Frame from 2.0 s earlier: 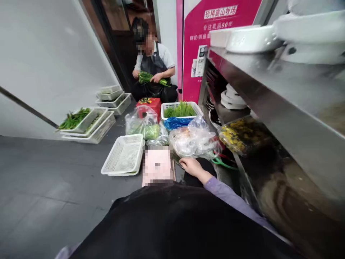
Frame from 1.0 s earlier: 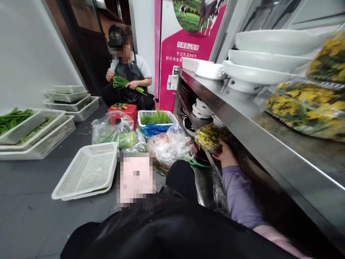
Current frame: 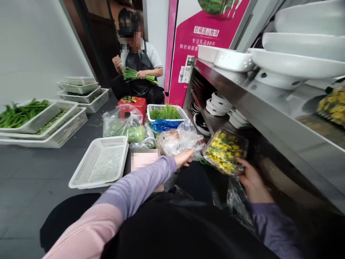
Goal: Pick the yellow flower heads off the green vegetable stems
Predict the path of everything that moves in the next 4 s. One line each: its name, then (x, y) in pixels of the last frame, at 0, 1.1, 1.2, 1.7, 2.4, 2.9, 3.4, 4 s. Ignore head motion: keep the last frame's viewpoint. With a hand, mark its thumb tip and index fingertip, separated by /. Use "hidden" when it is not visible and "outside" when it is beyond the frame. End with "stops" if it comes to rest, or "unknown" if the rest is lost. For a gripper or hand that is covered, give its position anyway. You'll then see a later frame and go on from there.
clear plastic clamshell box of yellow flowers: (225, 151) (144, 174) (144, 176) (145, 174) (148, 173) (147, 172) (148, 170) (148, 168)
left hand: (194, 149)/(194, 152) (129, 187)/(122, 183) (133, 195)/(123, 185) (124, 181)/(120, 180) (151, 147)/(150, 142) (144, 193)/(143, 195) (138, 185)/(135, 185) (151, 172)/(153, 168)
right hand: (235, 158)/(235, 156) (153, 172)/(151, 168) (152, 168)/(150, 164) (155, 155)/(155, 152) (152, 198)/(147, 200) (173, 173)/(174, 170) (164, 176)/(165, 174) (158, 169)/(158, 169)

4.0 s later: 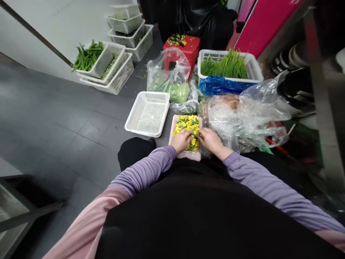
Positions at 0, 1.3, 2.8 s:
right hand: (199, 138)/(199, 137) (192, 136)/(193, 136) unknown

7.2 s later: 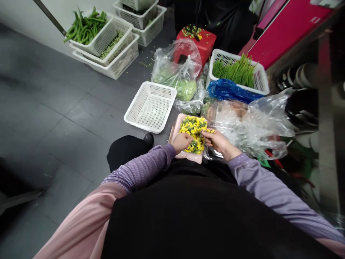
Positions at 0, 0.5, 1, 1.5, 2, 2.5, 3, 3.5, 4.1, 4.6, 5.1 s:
handful of yellow flower heads: (209, 133) (205, 142) (200, 136) (204, 137) (198, 138) (203, 136) (204, 133) (205, 132) (200, 135) (202, 142) (197, 140)
left hand: (195, 138)/(194, 141) (196, 143)/(197, 146) (189, 139)/(190, 140) (195, 140)/(195, 143) (185, 133)/(186, 133) (191, 139)/(189, 141) (189, 140)/(191, 142) (186, 137)/(188, 138) (188, 137)/(188, 138) (196, 144)/(193, 147) (185, 136)/(187, 137)
right hand: (200, 133)/(201, 134) (198, 136)/(201, 137) (196, 141)/(194, 140) (198, 140)/(196, 138) (193, 143)/(194, 141) (196, 140)/(197, 139) (198, 137)/(198, 137) (199, 132)/(198, 132) (192, 139)/(194, 138) (194, 139)/(197, 139) (193, 134)/(193, 136)

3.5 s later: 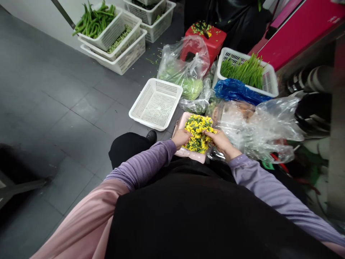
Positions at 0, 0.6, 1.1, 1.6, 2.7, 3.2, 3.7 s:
handful of yellow flower heads: (210, 132) (205, 134) (207, 141) (202, 139) (191, 144) (212, 137) (229, 137)
left hand: (192, 135)/(193, 136) (193, 135)/(193, 137) (202, 143)/(198, 146) (190, 134)/(192, 136) (188, 130)/(187, 130) (201, 143)/(201, 145) (198, 139)/(198, 140)
right hand: (204, 132)/(203, 131) (197, 138)/(198, 136) (200, 138)/(202, 138) (198, 133)/(199, 134) (191, 145)/(189, 146) (204, 139)/(206, 140) (225, 133)/(225, 132)

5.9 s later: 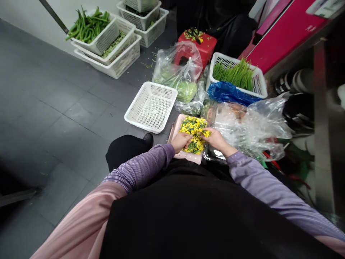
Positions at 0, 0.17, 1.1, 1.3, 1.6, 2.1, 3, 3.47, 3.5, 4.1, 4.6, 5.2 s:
handful of yellow flower heads: (206, 133) (204, 136) (211, 142) (214, 139) (206, 147) (209, 144) (200, 152) (204, 149) (204, 149) (204, 147) (205, 129) (151, 108)
left hand: (195, 135)/(193, 139) (198, 137)/(195, 142) (195, 146)/(195, 147) (190, 140)/(190, 141) (190, 143)/(190, 143) (200, 153)/(198, 154) (194, 150)/(194, 148) (197, 151)/(197, 153) (197, 150)/(197, 153) (196, 152)/(194, 153) (192, 148)/(190, 147) (193, 150)/(192, 150)
right hand: (200, 136)/(200, 131) (200, 138)/(198, 133) (206, 144)/(208, 144) (207, 140)/(211, 141) (200, 148)/(203, 146) (201, 145)/(204, 144) (202, 153)/(198, 151) (203, 152)/(198, 148) (203, 152)/(198, 148) (202, 150)/(198, 147) (193, 129)/(197, 132) (169, 98)/(170, 98)

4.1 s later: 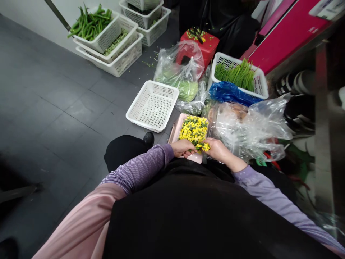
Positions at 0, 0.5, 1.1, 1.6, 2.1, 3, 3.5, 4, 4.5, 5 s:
handful of yellow flower heads: (204, 147) (206, 128) (152, 107) stops
left hand: (197, 151)/(196, 151) (193, 147)/(192, 146) (194, 149)/(194, 149) (195, 135)/(192, 142) (194, 142)/(196, 146) (205, 136)/(203, 139) (205, 139)/(203, 142) (207, 144)/(200, 147) (206, 140)/(199, 144) (208, 145)/(200, 150)
right hand: (203, 149)/(199, 146) (195, 128)/(199, 131) (171, 96)/(172, 97) (201, 149)/(201, 146) (205, 138)/(206, 139) (211, 142)/(210, 140) (214, 144)/(209, 139) (206, 148)/(207, 145) stops

